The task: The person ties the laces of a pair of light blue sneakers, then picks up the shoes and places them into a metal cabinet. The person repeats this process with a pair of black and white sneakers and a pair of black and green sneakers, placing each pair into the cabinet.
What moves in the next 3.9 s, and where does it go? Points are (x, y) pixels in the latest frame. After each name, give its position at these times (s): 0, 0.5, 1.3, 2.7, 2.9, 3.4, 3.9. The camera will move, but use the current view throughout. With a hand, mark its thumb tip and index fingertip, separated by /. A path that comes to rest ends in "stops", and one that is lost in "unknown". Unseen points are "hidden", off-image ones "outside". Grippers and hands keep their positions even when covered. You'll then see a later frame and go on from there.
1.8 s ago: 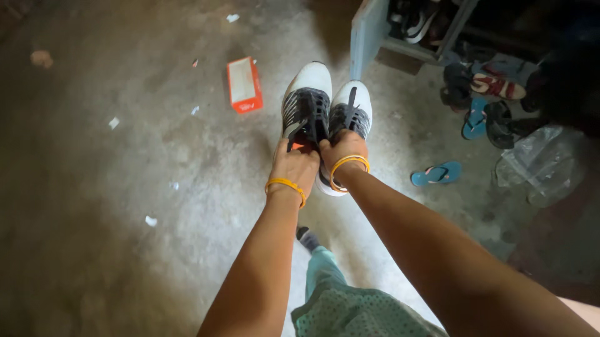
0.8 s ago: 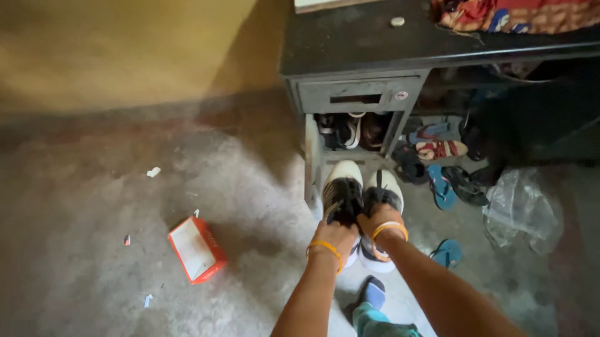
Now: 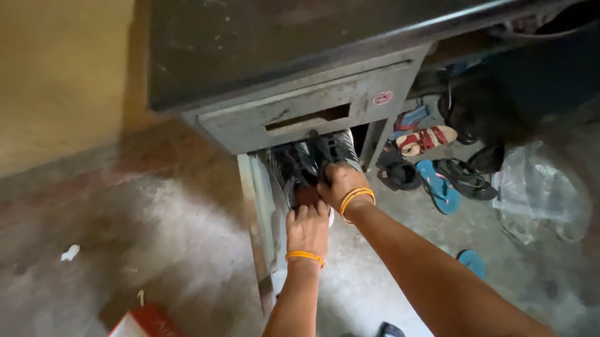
black and white sneaker: (295, 170) (277, 150) hidden hidden hidden hidden hidden
black and white sneaker: (336, 154) (316, 137) (321, 162) stops
black and green sneaker: hidden hidden (296, 124) (293, 116) (288, 112) (271, 85) (281, 108)
left hand: (319, 222)/(320, 210) (299, 164)/(287, 153) (296, 153)/(277, 144) (304, 158)/(276, 142) (299, 151)/(274, 143) (291, 149)/(275, 140) (305, 164)/(288, 146)
right hand: (319, 186)/(328, 180) (292, 144)/(302, 136) (270, 145)/(269, 139) (277, 155)/(278, 139) (267, 137)/(281, 119) (268, 87)/(274, 66) (278, 128)/(304, 97)

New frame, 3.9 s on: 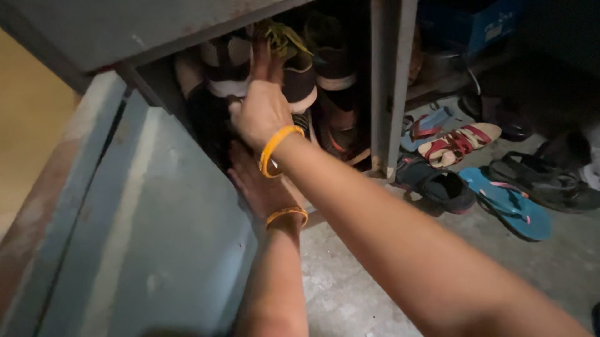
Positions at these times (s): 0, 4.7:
gray metal cabinet door: (145, 225) (273, 155)
left hand: (288, 172)/(256, 142) (315, 166)/(295, 106)
right hand: (231, 102)/(263, 38) (330, 117)/(377, 59)

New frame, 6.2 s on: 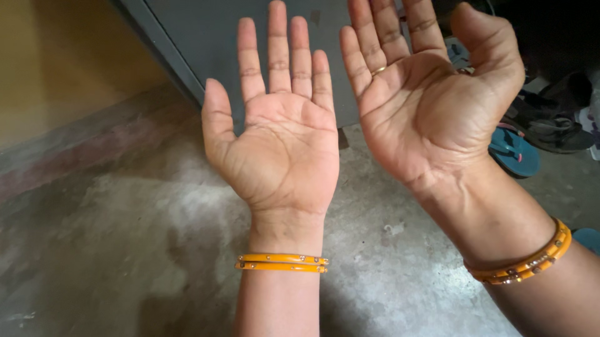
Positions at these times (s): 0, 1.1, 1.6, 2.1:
gray metal cabinet door: (253, 51) hidden hidden (270, 31)

